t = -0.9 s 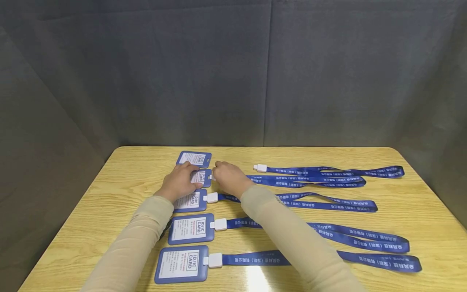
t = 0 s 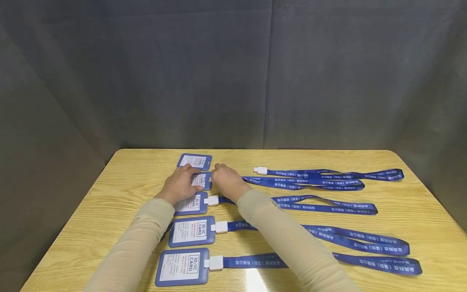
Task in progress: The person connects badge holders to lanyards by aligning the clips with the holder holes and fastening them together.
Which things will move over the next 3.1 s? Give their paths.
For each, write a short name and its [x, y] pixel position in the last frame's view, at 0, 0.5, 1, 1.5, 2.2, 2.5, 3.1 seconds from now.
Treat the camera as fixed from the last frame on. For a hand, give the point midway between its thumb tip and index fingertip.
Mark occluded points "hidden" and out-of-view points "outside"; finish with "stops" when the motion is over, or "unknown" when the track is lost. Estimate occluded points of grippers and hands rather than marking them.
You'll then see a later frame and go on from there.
blue lanyard with white clip: [292, 183] [299, 180] stops
left hand: [204, 177] [203, 178] [202, 177] [201, 175] [197, 161] stops
right hand: [218, 179] [216, 178] [216, 177] [216, 177] [236, 165] [248, 163] [262, 168]

